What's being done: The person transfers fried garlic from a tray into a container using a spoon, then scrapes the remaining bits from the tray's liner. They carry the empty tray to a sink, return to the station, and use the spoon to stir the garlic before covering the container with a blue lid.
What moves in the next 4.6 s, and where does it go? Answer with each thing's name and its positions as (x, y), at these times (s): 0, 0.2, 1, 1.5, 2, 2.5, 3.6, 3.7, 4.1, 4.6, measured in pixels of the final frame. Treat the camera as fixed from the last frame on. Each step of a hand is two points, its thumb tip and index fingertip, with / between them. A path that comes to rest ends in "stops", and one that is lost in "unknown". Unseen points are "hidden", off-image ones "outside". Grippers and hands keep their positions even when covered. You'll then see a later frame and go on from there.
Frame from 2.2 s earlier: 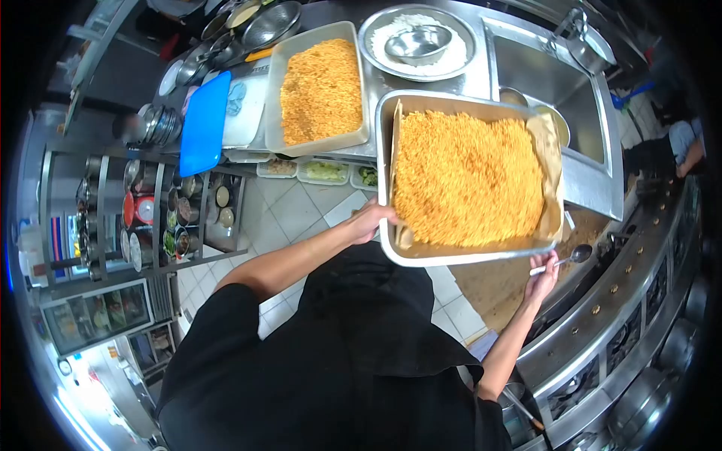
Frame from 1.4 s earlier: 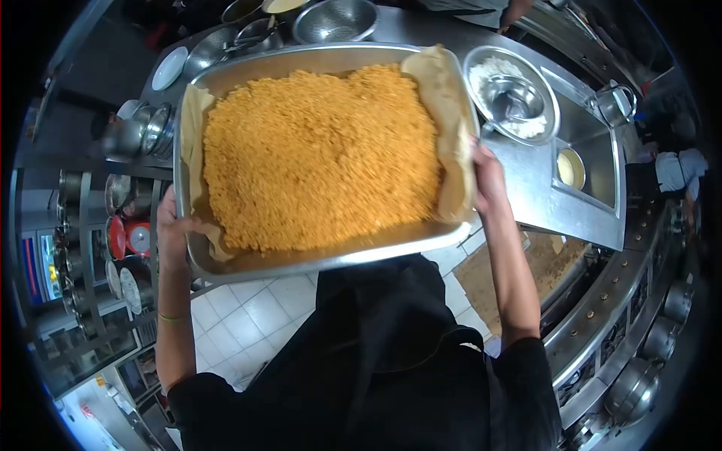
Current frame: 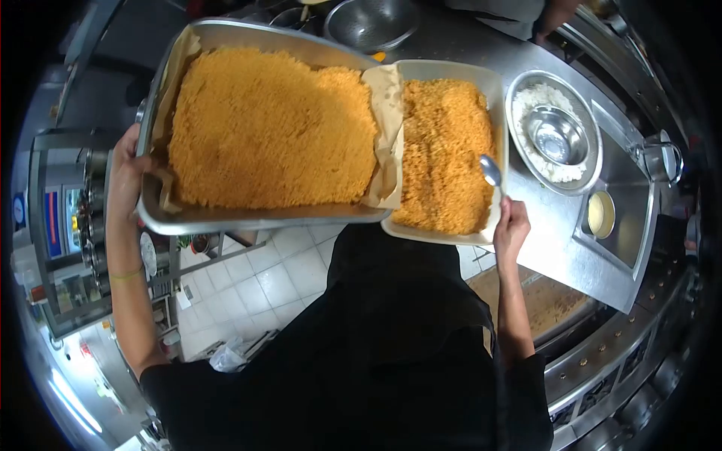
paper-lined metal tray: (271, 130) (280, 152) (250, 141) (234, 136) (236, 137) (254, 143) (242, 147) (234, 145) (251, 145) (270, 134)
metal spoon: (496, 183) (480, 196) (378, 144) (241, 80) (258, 60) (232, 58) (232, 105) (289, 112) (252, 166) (404, 131)
left hand: (144, 162)/(153, 135) (140, 173)/(152, 135) (146, 162)/(148, 143) (148, 159)/(143, 146) (154, 156)/(153, 140) (153, 156)/(164, 129) (147, 154)/(148, 134) (146, 153)/(146, 135) (145, 144)/(156, 108) (146, 132)/(159, 96)
right hand: (504, 197)/(502, 196) (495, 210)/(497, 210) (400, 152)/(371, 133) (263, 72)/(242, 72) (267, 48)/(258, 46) (269, 43)/(261, 41) (274, 99)/(243, 100) (323, 115)/(291, 112) (293, 154)/(255, 157) (454, 144)/(424, 132)

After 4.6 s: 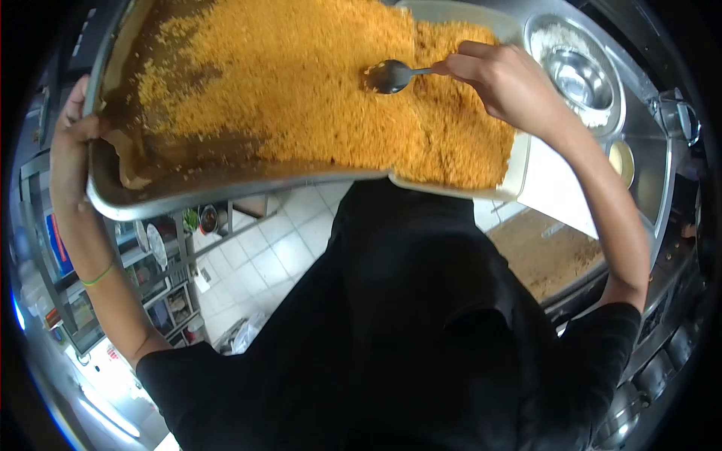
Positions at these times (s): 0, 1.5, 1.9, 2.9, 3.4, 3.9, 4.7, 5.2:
paper-lined metal tray: (250, 88) (274, 83) (274, 83) (275, 78) (270, 78) (271, 72) (266, 70) (267, 78)
metal spoon: (410, 73) (434, 116) (491, 107) (511, 160) (511, 160) (496, 111) (513, 45) (526, 148)
left hand: (103, 117)/(115, 73) (94, 124)/(102, 88) (92, 126)/(102, 89) (99, 121)/(108, 82) (97, 124)/(108, 83) (99, 120)/(114, 74) (98, 123)/(114, 77) (98, 120)/(109, 85)
right hand: (477, 79)/(440, 65) (472, 131)/(463, 118) (534, 142)/(527, 128) (465, 245)/(464, 247) (549, 189)/(555, 176) (542, 133)/(535, 127) (544, 61)/(542, 65) (556, 169)/(544, 144)

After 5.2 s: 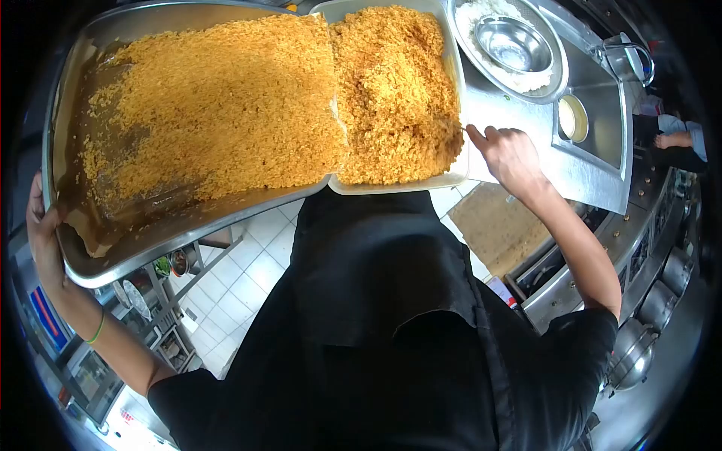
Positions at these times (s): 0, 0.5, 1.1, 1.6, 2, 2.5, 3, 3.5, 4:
metal spoon: (460, 129) (422, 140) (380, 37) (368, 56) (428, 123) (411, 44) (426, 16) (405, 10) (411, 114)
right hand: (491, 144)/(474, 123) (462, 140)/(435, 127) (419, 29)/(402, 26) (400, 53)/(382, 46) (469, 116)/(446, 106) (449, 50)/(429, 36) (455, 15)/(458, 15) (435, 17)/(434, 22) (455, 113)/(432, 99)

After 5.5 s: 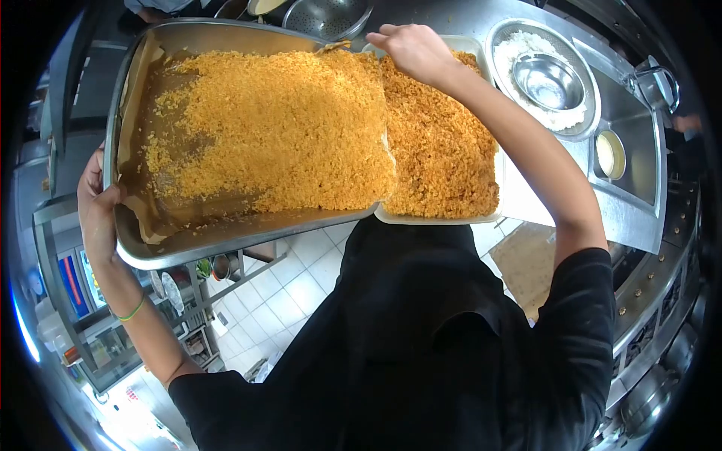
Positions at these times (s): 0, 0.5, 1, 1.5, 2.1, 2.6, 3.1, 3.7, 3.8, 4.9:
paper-lined metal tray: (248, 138) (247, 139) (222, 143) (212, 149) (212, 154) (230, 144) (184, 223) (219, 152) (223, 146) (254, 154)
metal spoon: (345, 44) (403, 91) (276, 22) (231, 29) (240, 65) (340, 76) (286, 36) (481, 137) (481, 143) (476, 160)
left hand: (115, 190)/(123, 154) (116, 190)/(122, 164) (117, 189)/(115, 169) (118, 187)/(112, 176) (118, 184)/(112, 172) (111, 175)/(115, 139) (101, 196)/(92, 206) (109, 171)/(109, 162) (103, 174)/(103, 162) (108, 179)/(110, 161)
right hand: (400, 40)/(368, 31) (452, 90)/(416, 79) (322, 12)/(282, 4) (275, 15)/(243, 16) (304, 53)/(255, 49) (362, 68)/(344, 70) (334, 29)/(305, 26) (503, 149)/(494, 137) (485, 160)/(487, 143) (242, 417)/(215, 394)

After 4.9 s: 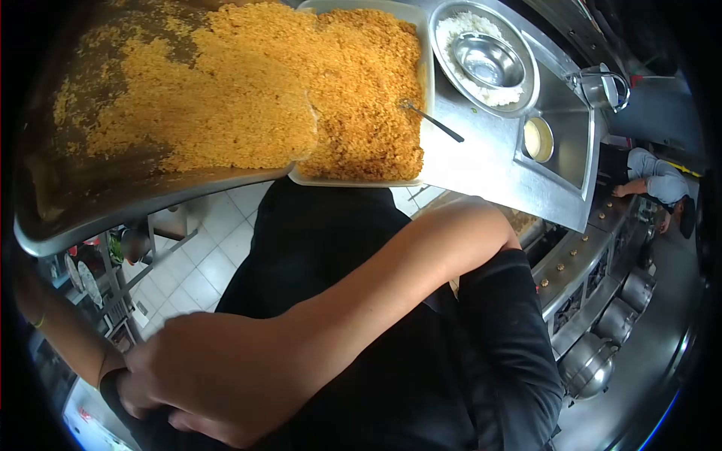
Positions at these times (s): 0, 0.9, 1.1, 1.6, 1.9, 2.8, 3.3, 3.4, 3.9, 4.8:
paper-lined metal tray: (175, 101) (157, 110) (139, 124) (79, 142) (63, 154) (97, 133) (103, 100) (113, 104) (115, 92) (118, 75)
metal spoon: (426, 117) (426, 117) (418, 111) (421, 59) (235, 6) (226, 132) (226, 130) (227, 133) (264, 159) (251, 96)
right hand: (193, 436)/(155, 412) (285, 202)/(284, 183) (428, 116)/(431, 102) (461, 69)/(464, 64) (306, 9)/outside (279, 148)/(259, 137) (271, 149)/(260, 146) (276, 157)/(262, 149) (310, 173)/(287, 162) (309, 147)/(285, 117)

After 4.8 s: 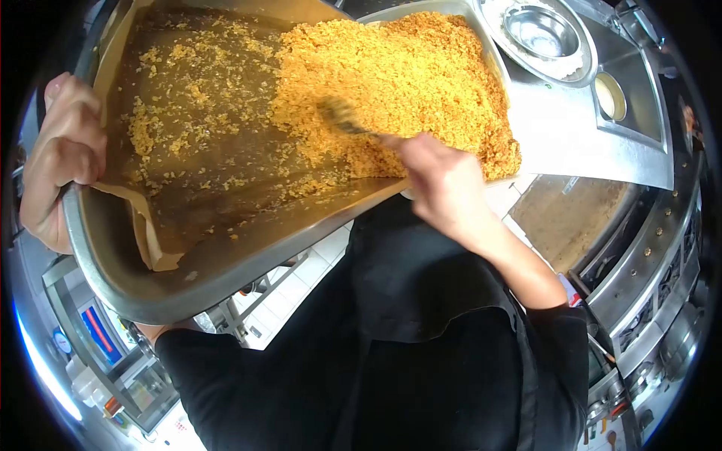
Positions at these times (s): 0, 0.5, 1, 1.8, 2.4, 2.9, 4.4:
paper-lined metal tray: (231, 138) (224, 175) (200, 177) (163, 195) (179, 137) (211, 144) (216, 198)
metal spoon: (357, 127) (384, 113) (365, 136) (412, 116) (362, 127) (376, 137) (399, 165)
left hand: (129, 207)/(88, 175) (139, 275)/(79, 190) (118, 304)/(53, 216) (120, 325)/(53, 262) (58, 230)/(44, 190) (99, 304)/(65, 220) (123, 277)/(65, 256)
right hand: (422, 163)/(393, 140) (421, 142)/(404, 124) (408, 157)/(389, 145) (454, 145)/(441, 127) (404, 149)/(380, 138) (426, 163)/(403, 150) (436, 190)/(418, 171)

